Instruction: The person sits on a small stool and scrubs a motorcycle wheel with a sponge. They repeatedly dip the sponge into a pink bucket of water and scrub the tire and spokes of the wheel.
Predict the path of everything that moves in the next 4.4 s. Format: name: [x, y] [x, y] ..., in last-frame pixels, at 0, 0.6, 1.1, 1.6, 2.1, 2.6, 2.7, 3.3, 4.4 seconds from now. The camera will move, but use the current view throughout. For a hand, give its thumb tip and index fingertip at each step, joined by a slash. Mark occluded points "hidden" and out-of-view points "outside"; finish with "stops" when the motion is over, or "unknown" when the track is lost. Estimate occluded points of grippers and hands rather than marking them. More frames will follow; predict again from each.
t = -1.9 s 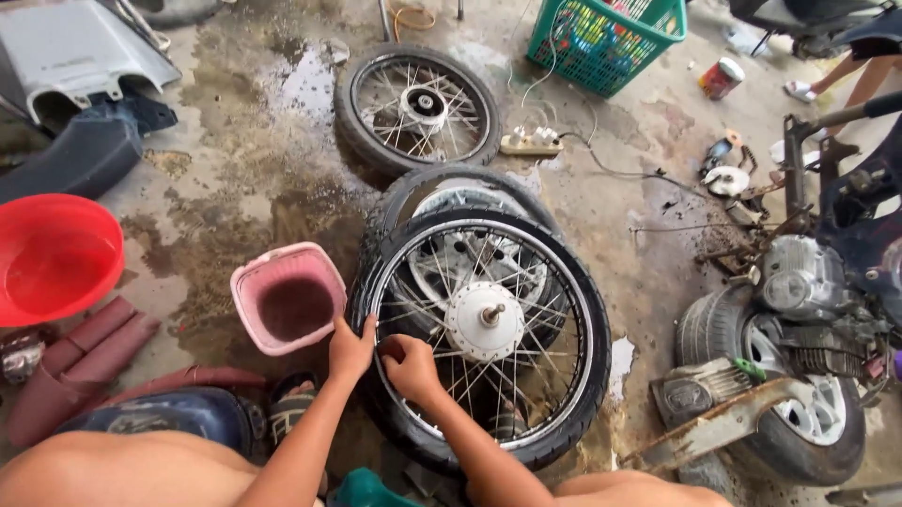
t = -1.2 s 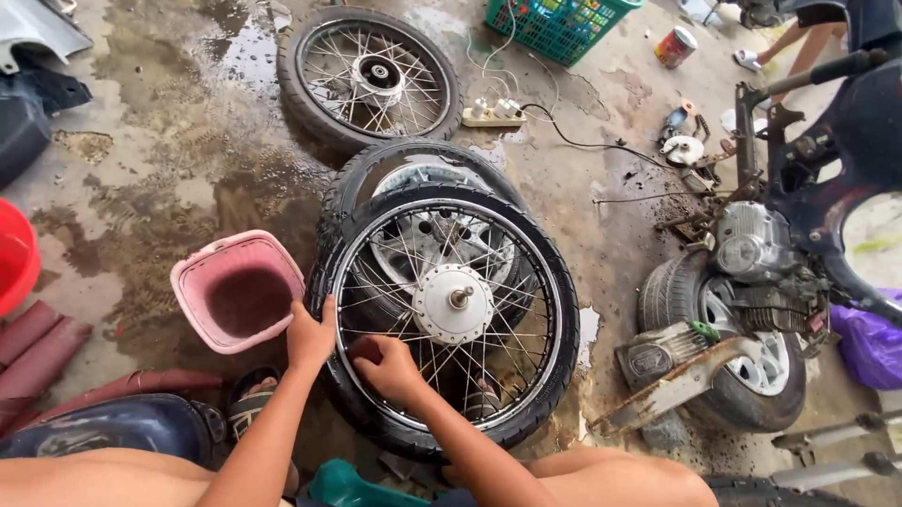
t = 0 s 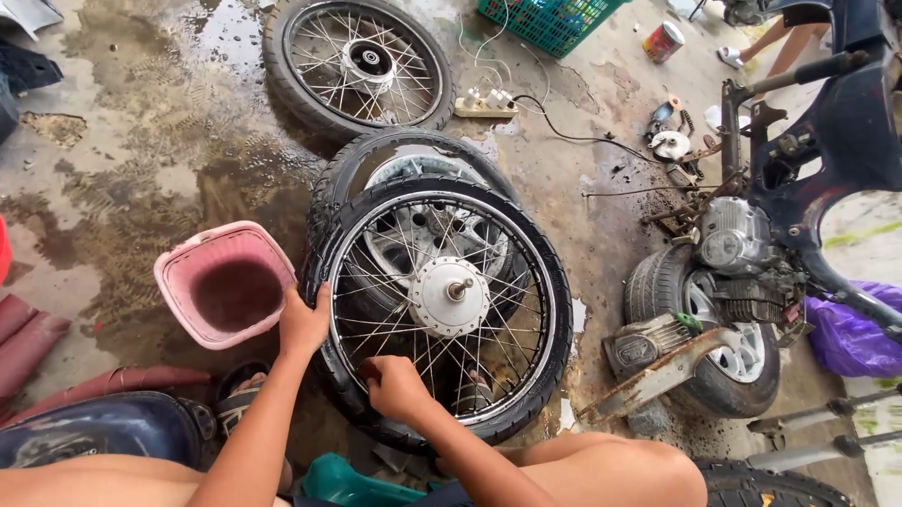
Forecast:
dark red scrubbing sponge: [368, 372] [353, 328] [353, 331] [354, 332] [346, 307] [348, 323] [346, 306] [349, 325] [351, 314]
right hand: [375, 381]/[364, 384] [345, 338]/[343, 334] [347, 340]/[347, 336] [350, 336]/[348, 337] [339, 311]/[335, 306] [343, 329]/[339, 325] [343, 315]/[339, 312] [346, 331]/[345, 329] [340, 329]/[338, 324]

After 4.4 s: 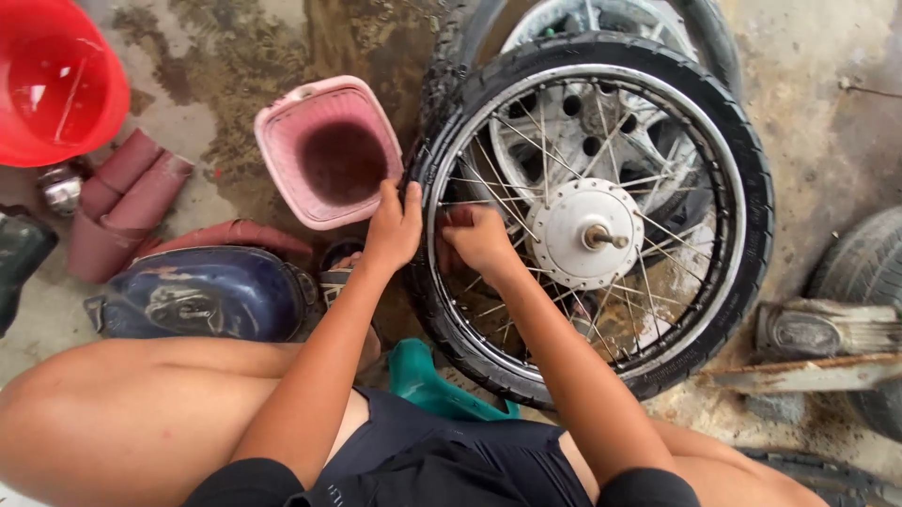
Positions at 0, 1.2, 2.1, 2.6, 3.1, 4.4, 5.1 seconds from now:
dark red scrubbing sponge: [452, 225] [450, 226] [447, 219] [447, 240] [443, 254] [445, 246] [445, 244]
left hand: [414, 181]/[403, 183] [436, 219]/[436, 234] [423, 191]/[402, 150] [423, 192]/[402, 150] [423, 191]/[400, 150] [425, 183]/[402, 147] [427, 184]/[403, 148]
right hand: [438, 240]/[437, 233] [438, 232]/[436, 223] [441, 238]/[436, 233] [443, 241]/[438, 242] [452, 263]/[440, 269] [451, 262]/[458, 266] [456, 261]/[459, 260]

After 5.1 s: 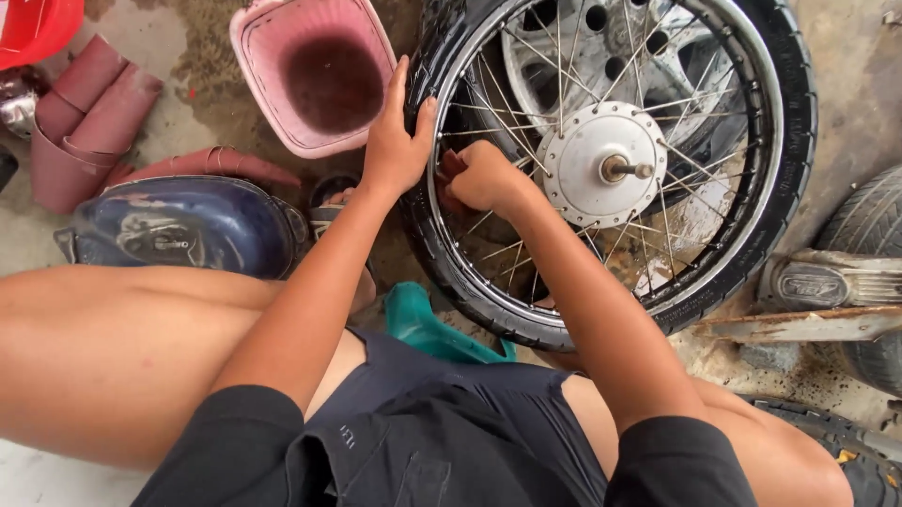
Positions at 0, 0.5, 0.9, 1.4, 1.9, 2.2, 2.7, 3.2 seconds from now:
dark red scrubbing sponge: [450, 172] [450, 168] [448, 166] [443, 169] [443, 161] [437, 182] [447, 172] [447, 194]
right hand: [461, 192]/[465, 190] [460, 183]/[461, 189] [463, 187]/[465, 188] [465, 185]/[467, 185] [463, 170]/[457, 181] [467, 189]/[454, 196] [461, 175]/[454, 178] [469, 189]/[451, 198]

